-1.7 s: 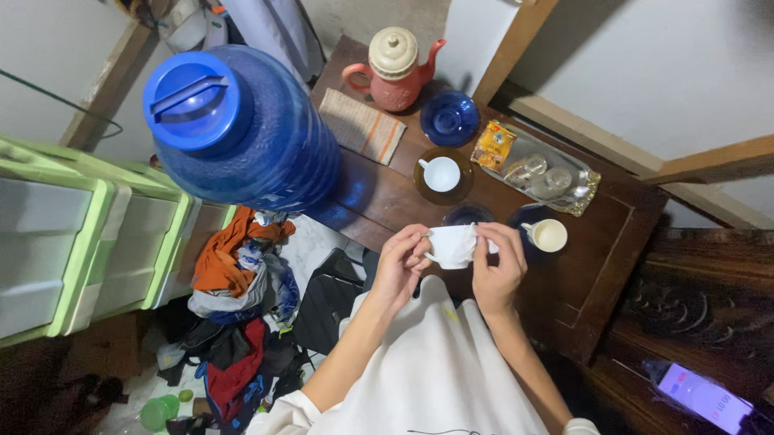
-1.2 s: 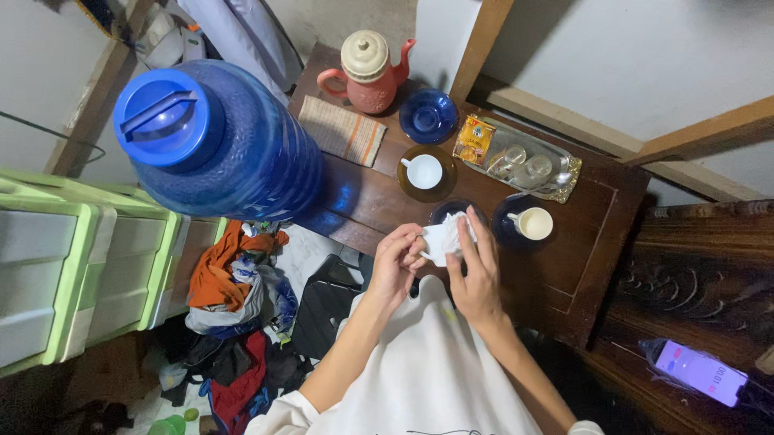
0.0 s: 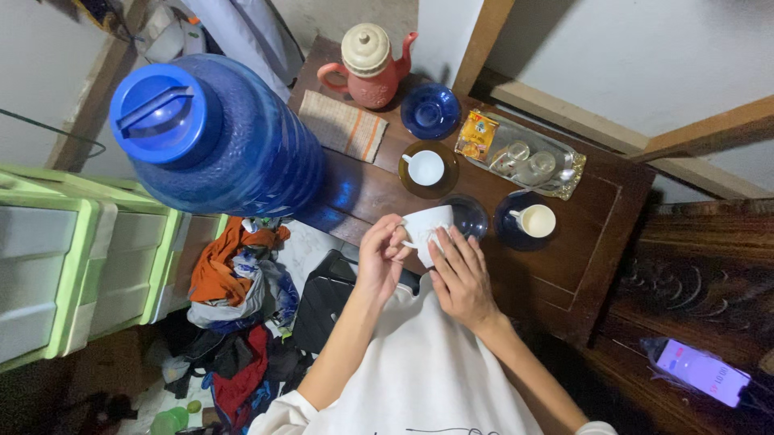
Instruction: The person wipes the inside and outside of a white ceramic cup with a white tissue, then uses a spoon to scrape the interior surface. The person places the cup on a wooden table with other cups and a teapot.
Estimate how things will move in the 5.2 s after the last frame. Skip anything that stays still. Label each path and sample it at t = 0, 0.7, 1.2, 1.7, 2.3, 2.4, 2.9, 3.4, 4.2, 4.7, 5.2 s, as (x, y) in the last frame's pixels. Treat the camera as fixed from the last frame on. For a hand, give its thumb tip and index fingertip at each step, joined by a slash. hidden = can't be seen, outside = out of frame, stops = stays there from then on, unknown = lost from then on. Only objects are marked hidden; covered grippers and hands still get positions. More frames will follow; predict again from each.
white ceramic cup: (428, 232) (427, 229) (414, 227) (410, 229) (408, 226) (412, 225) (402, 214) (412, 223) (419, 239) (421, 248) (458, 235)
white tissue: (437, 243) (445, 230) (427, 231) (419, 234) (412, 242) (420, 219) (407, 239) (441, 230) (442, 239) (448, 253) (491, 242)
left hand: (391, 225)/(398, 220) (390, 230)/(396, 220) (382, 227)/(385, 219) (380, 231)/(379, 223) (376, 233)/(375, 221) (383, 232)/(383, 222) (368, 223)/(368, 215) (376, 229)/(377, 221) (388, 236)/(380, 231) (390, 238)/(386, 229) (384, 232)/(380, 230)
right hand: (433, 272)/(432, 241) (434, 272)/(446, 230) (421, 274)/(426, 235) (410, 278)/(415, 238) (411, 280)/(408, 243) (417, 266)/(419, 228) (407, 282)/(411, 237) (455, 256)/(442, 232) (442, 264)/(445, 242) (437, 277)/(436, 265) (469, 258)/(463, 249)

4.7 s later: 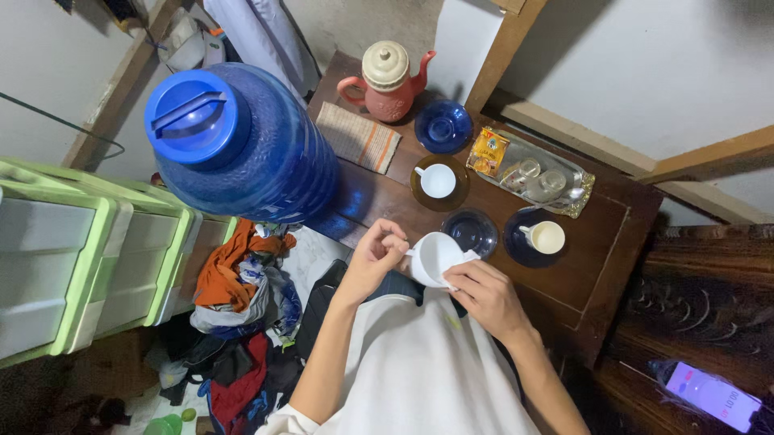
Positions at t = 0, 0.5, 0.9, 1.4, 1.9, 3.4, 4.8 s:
white ceramic cup: (435, 259) (472, 247) (463, 241) (454, 212) (452, 273) (450, 244) (429, 208)
white tissue: (462, 265) (505, 256) (497, 250) (464, 241) (478, 285) (474, 254) (459, 205)
left hand: (404, 248)/(401, 239) (398, 241)/(394, 240) (408, 219)/(417, 231) (431, 197)/(425, 206) (436, 260)/(427, 261) (433, 237)/(438, 239) (411, 206)/(416, 206)
right hand: (450, 288)/(449, 277) (482, 271)/(477, 262) (473, 264)/(468, 253) (452, 254)/(454, 239) (474, 294)/(487, 279) (465, 266)/(480, 260) (441, 234)/(444, 213)

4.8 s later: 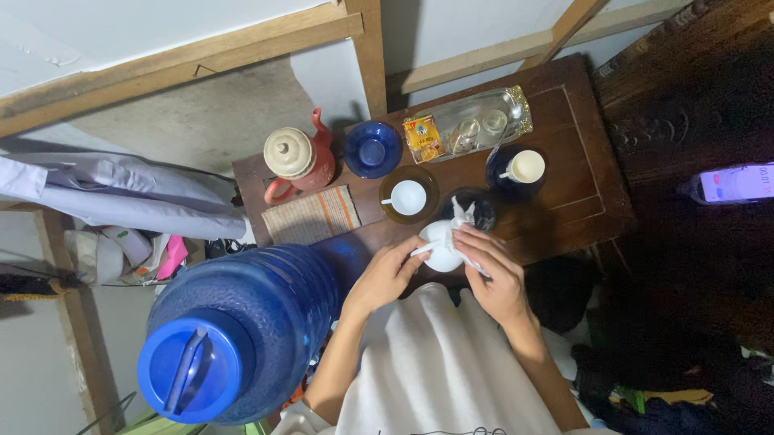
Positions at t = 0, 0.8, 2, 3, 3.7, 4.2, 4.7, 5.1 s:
white ceramic cup: (441, 245) (445, 246) (440, 244) (436, 250) (441, 264) (436, 246) stops
white tissue: (462, 225) (459, 214) (471, 221) (460, 227) (439, 234) (459, 235) (447, 208) (433, 230)
left hand: (426, 256)/(429, 250) (432, 255)/(425, 262) (427, 254)/(423, 258) (422, 256)/(418, 264) (431, 271)/(425, 273) (415, 248)/(407, 270) stops
right hand: (468, 257)/(457, 242) (467, 246)/(458, 228) (470, 260)/(466, 243) (465, 266)/(460, 251) (456, 247)/(449, 239) (470, 252)/(464, 236) (457, 257)/(446, 234) (444, 261)/(429, 240)

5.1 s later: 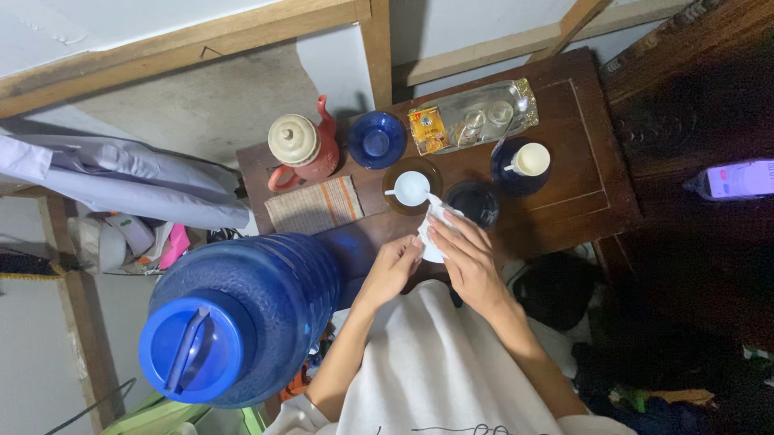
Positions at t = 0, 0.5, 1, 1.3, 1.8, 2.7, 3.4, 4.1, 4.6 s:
white ceramic cup: (437, 238) (432, 225) (435, 228) (422, 218) (435, 234) (432, 228) (442, 235) (433, 230) (433, 227)
white tissue: (435, 220) (426, 233) (432, 219) (431, 229) (478, 230) (460, 236) (472, 216) (439, 219) (434, 215)
left hand: (419, 240)/(414, 263) (405, 233)/(407, 250) (412, 229)/(411, 252) (394, 221)/(399, 243) (404, 231)/(402, 251) (399, 227)/(399, 249) (407, 231)/(405, 253) stops
right hand: (446, 251)/(432, 230) (443, 280)/(425, 258) (445, 251)/(428, 228) (454, 274)/(441, 257) (496, 217)/(489, 205) (457, 248)/(455, 217) (487, 227)/(481, 210) (430, 265)/(433, 222) (426, 254)/(431, 208)

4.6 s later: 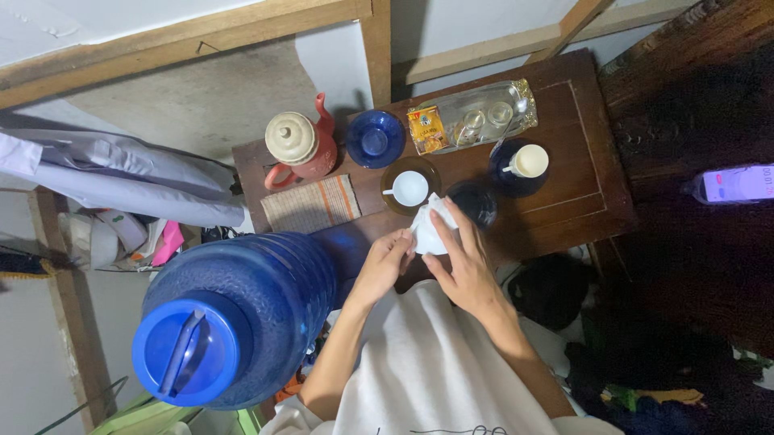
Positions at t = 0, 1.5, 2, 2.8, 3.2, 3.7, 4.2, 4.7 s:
white ceramic cup: (433, 230) (439, 223) (436, 220) (461, 232) (489, 244) (526, 246) (561, 245) (596, 244)
white tissue: (435, 217) (439, 211) (448, 218) (472, 221) (508, 238) (547, 243) (574, 233) (620, 229)
left hand: (409, 233)/(410, 255) (412, 226)/(415, 250) (413, 235)/(420, 247) (445, 252)/(448, 263) (471, 271)/(476, 277) (501, 267)/(503, 274) (530, 254)/(528, 260) (511, 235)/(514, 228)
right hand: (426, 257)/(433, 211) (428, 247)/(433, 206) (438, 259)/(441, 221) (477, 241)/(481, 213) (497, 267)/(503, 237) (538, 278)/(547, 245) (577, 256)/(581, 230) (624, 237)/(623, 234)

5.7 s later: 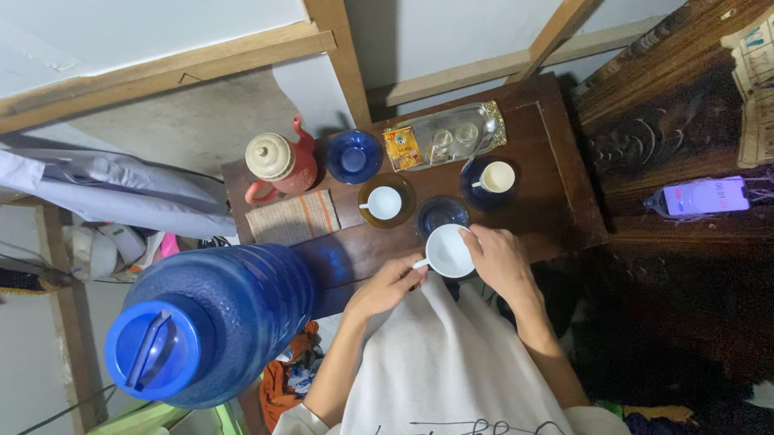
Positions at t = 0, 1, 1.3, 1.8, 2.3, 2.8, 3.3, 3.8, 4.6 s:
white ceramic cup: (450, 250) (445, 239) (447, 241) (444, 243) (444, 243) (444, 240) (461, 244) (462, 247) (473, 253)
white tissue: hidden (444, 248) (439, 251) (446, 255) (445, 252) (447, 246) (449, 242) (454, 252) (461, 258)
left hand: (423, 270)/(424, 277) (422, 247)/(417, 267) (423, 247)/(422, 265) (424, 248)/(423, 267) (423, 249)/(427, 263) (424, 247)/(419, 263) (440, 249)/(436, 260) (442, 248)/(437, 254) (454, 252)/(448, 256)
right hand: (463, 230)/(474, 243) (449, 264)/(446, 253) (439, 272)/(434, 257) (438, 273)/(449, 266) (437, 275)/(444, 264) (452, 279)/(453, 247) (447, 280)/(442, 250) (459, 288)/(461, 262) (462, 298)/(461, 268)

